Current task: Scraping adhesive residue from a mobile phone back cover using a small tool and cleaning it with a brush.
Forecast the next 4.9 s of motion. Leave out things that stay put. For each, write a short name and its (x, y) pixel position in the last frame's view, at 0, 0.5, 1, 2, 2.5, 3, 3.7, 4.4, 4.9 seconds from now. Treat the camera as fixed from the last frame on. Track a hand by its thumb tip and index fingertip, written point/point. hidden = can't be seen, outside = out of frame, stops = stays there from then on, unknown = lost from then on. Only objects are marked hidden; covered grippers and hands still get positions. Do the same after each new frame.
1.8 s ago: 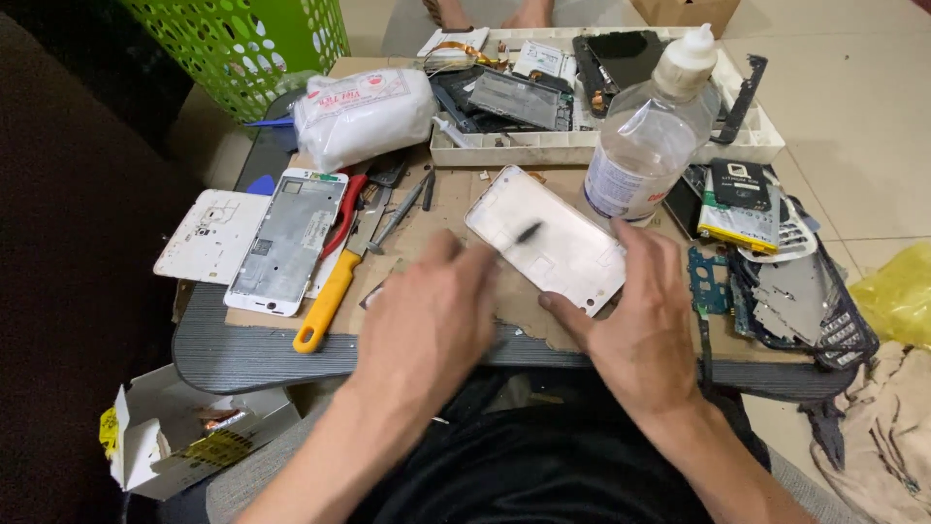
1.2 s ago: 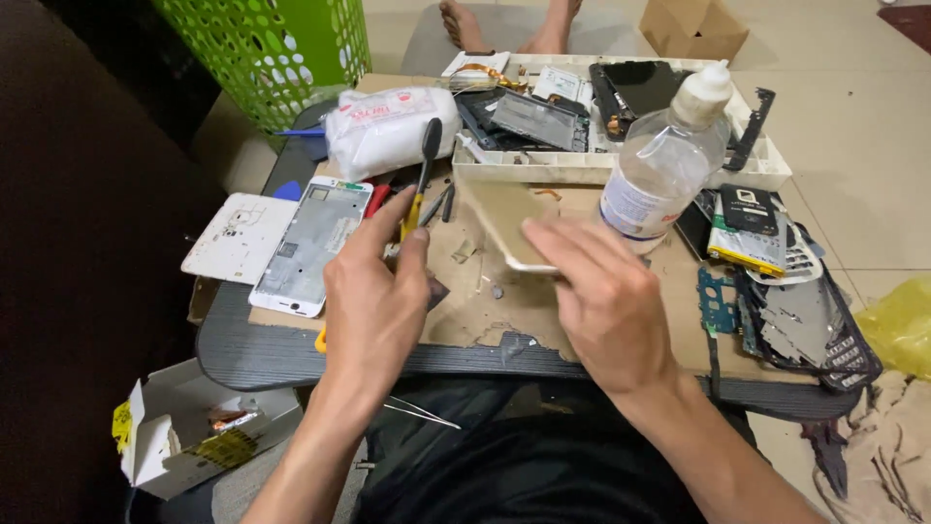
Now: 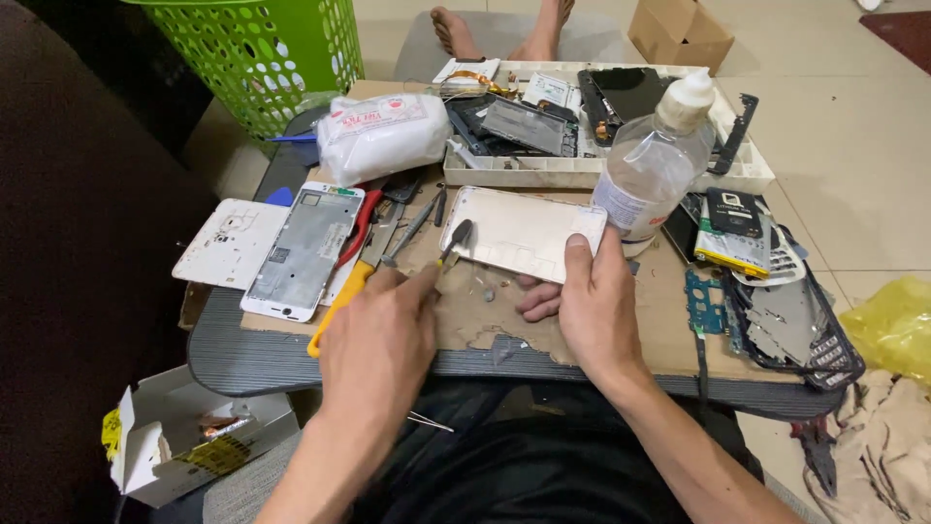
yellow-handled toothbrush: (438, 263) (478, 285) (497, 299) (484, 253) (525, 248) (450, 232) (449, 241) (433, 211) (506, 281)
left hand: (427, 302)/(430, 276) (459, 317)/(461, 306) (475, 336)/(493, 302) (474, 291)/(487, 275) (494, 286)/(520, 260) (438, 274)/(448, 247) (448, 291)/(446, 276) (411, 254)/(425, 250) (491, 340)/(494, 319)
right hand: (576, 243)/(564, 224) (575, 241)/(564, 233) (573, 243)/(562, 235) (573, 260)/(559, 242) (571, 263)/(555, 249) (576, 264)/(563, 246) (570, 262)/(561, 252) (555, 258)/(554, 255) (567, 252)/(561, 255)

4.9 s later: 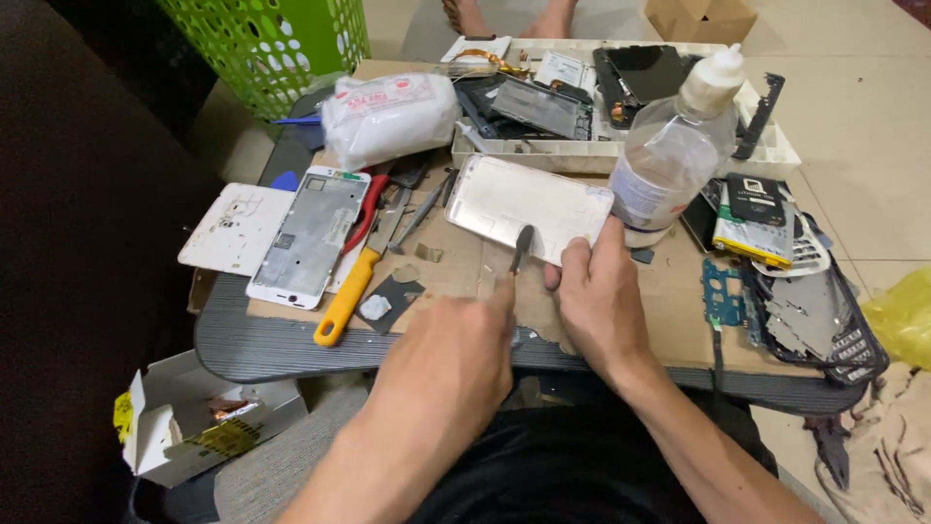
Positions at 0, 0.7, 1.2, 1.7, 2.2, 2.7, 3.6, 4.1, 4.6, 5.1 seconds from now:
gold phone back cover: (528, 210) (525, 215) (524, 218) (527, 213) (523, 209) (518, 212) (523, 210) (524, 198) (532, 229) (524, 270)
yellow-handled toothbrush: (514, 272) (484, 243) (466, 237) (449, 245) (455, 257) (440, 219) (434, 253) (464, 264) (478, 253) (525, 287)
left hand: (498, 333)/(501, 311) (463, 291)/(480, 265) (451, 281)/(462, 257) (450, 299)/(441, 283) (441, 307)/(444, 299) (423, 285)/(423, 260) (420, 281)/(430, 261) (442, 292)/(452, 265) (444, 304)/(472, 261) (498, 335)/(523, 311)
right hand: (577, 243)/(571, 245) (572, 243)/(559, 243) (571, 245)/(557, 244) (574, 244)/(560, 245) (570, 243)/(560, 246) (560, 247)/(565, 255) (568, 243)/(559, 243) (566, 247)/(568, 238) (582, 282)/(568, 228) (595, 262)/(582, 241)

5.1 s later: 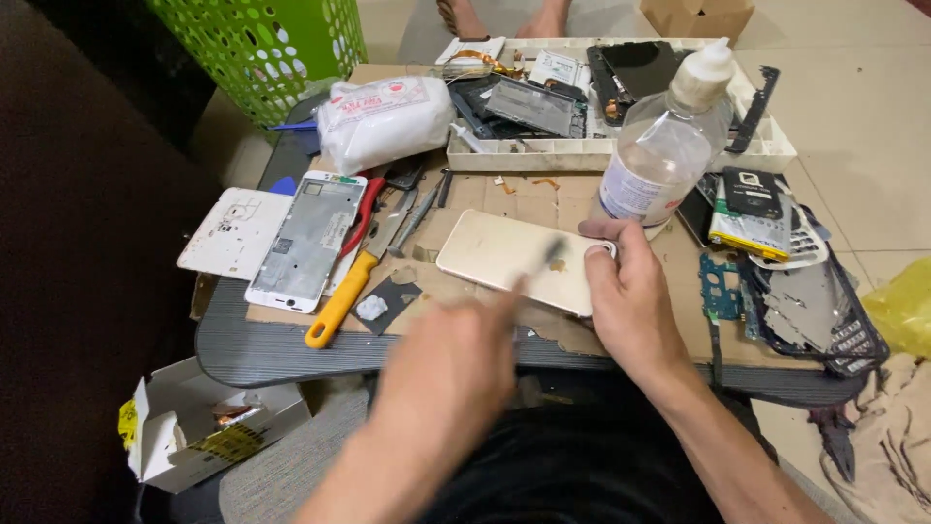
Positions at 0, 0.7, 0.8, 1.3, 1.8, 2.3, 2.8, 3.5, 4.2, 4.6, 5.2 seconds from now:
gold phone back cover: (524, 263) (523, 262) (528, 262) (523, 260) (521, 257) (514, 259) (484, 228) (531, 251) (548, 252) stops
yellow-handled toothbrush: (525, 281) (537, 267) (477, 243) (447, 282) (468, 288) (507, 276) (413, 214) (443, 187) (529, 260) (483, 227) (461, 246)
left hand: (498, 329)/(523, 305) (508, 309)/(526, 290) (462, 294)/(477, 259) (423, 338)/(435, 289) (427, 349)/(452, 277) (475, 324)/(498, 288) (456, 242)/(442, 238) (466, 230)/(440, 195) (494, 316)/(524, 265) (463, 279)/(480, 230) (441, 296)/(446, 246)
right hand: (595, 255)/(583, 234) (601, 256)/(594, 229) (603, 251)/(600, 229) (598, 249)/(597, 230) (595, 249)/(589, 232) (579, 244)/(582, 229) (539, 250)/(528, 225) (598, 249)/(581, 241) (611, 259)/(604, 256) (611, 261)/(602, 258) (609, 265)/(593, 251)

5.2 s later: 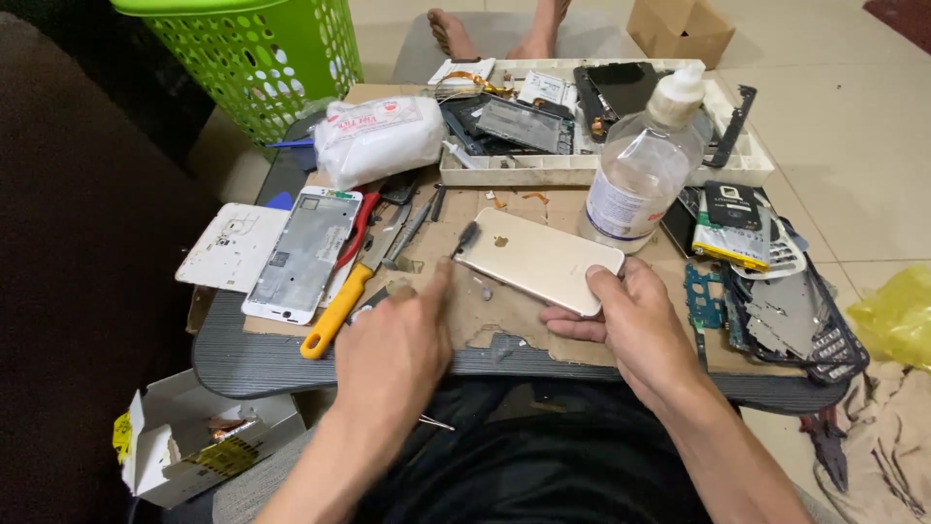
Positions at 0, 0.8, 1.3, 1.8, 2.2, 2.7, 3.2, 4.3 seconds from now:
gold phone back cover: (538, 262) (536, 257) (540, 264) (523, 237) (529, 240) (533, 244) (518, 243) (519, 250)
yellow-handled toothbrush: (451, 259) (547, 297) (471, 239) (526, 273) (484, 250) (432, 235) (524, 307) (482, 251)
left hand: (431, 308)/(437, 259) (508, 363)/(535, 294) (450, 295)/(460, 236) (490, 326)/(514, 272) (466, 311)/(479, 276) (410, 289)/(431, 242) (477, 354)/(511, 309) (459, 296)/(481, 277)
right hand: (595, 276)/(580, 263) (588, 273)/(575, 264) (594, 279)/(584, 267) (575, 281)/(586, 267) (575, 271)/(585, 274) (580, 285)/(561, 286) (538, 312)/(562, 284) (529, 310)/(564, 293)

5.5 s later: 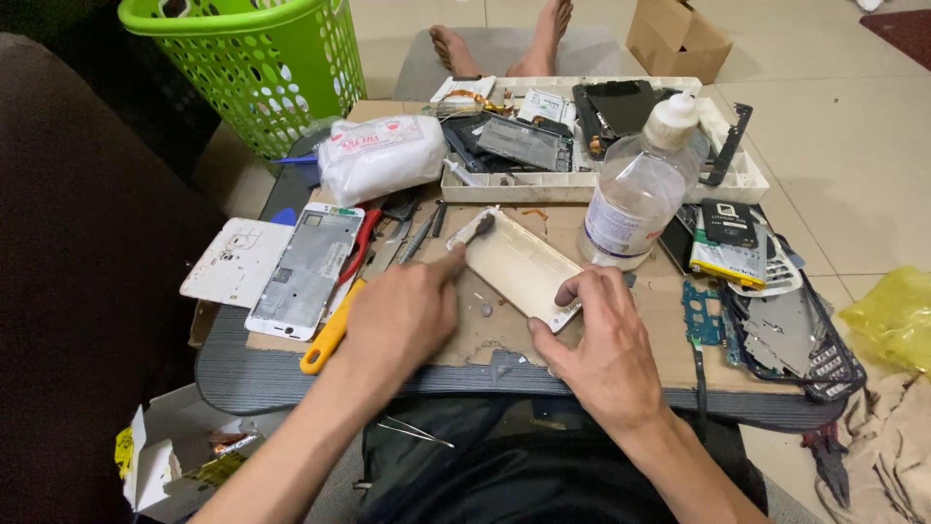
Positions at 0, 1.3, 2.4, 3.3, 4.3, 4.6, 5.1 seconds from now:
gold phone back cover: (521, 268) (515, 270) (534, 272) (549, 245) (543, 290) stops
yellow-handled toothbrush: (464, 246) (449, 255) (491, 271) (377, 274) stops
white phone body with metal plate: (305, 271) (305, 271) (305, 271) (305, 271) (313, 258) (299, 250) (456, 283)
left hand: (439, 284)/(463, 258) (437, 296)/(449, 290) (468, 318)/(487, 304) (464, 220)/(429, 197) (346, 269)/(283, 250) (333, 273)/(274, 283) (441, 243)/(477, 260)
right hand: (533, 325)/(563, 307) (528, 323)/(553, 283) (587, 270)/(587, 267) (582, 289)/(596, 282) (560, 279)/(569, 263) (564, 274)/(566, 260) (576, 281)/(562, 268)

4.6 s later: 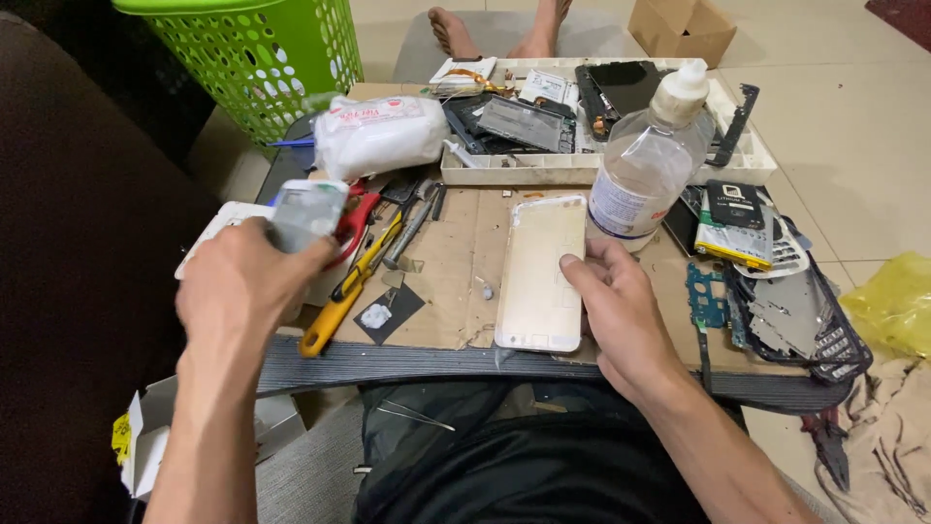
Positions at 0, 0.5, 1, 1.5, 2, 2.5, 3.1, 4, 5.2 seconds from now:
gold phone back cover: (541, 274) (546, 275) (554, 267) (549, 277) (521, 275) (521, 279) (567, 248) (536, 246) (545, 293)
white phone body with metal plate: (298, 230) (458, 263) (446, 216) (465, 258) (455, 243) (468, 244) (520, 263) (533, 241) (545, 290)
left hand: (333, 254)/(273, 264) (443, 222)/(479, 241) (483, 218)/(437, 223) (412, 213)/(405, 215) (466, 273)/(426, 242) (479, 277)/(434, 244) (551, 293)/(472, 245) (563, 295)/(489, 235) (508, 224)/(519, 240)
right hand: (567, 256)/(569, 243) (580, 263)/(565, 250) (573, 251)/(576, 236) (542, 284)/(573, 239) (552, 271)/(578, 222) (548, 272)/(562, 238) (556, 269)/(558, 231) (553, 239)/(551, 224) (570, 211)/(555, 215)

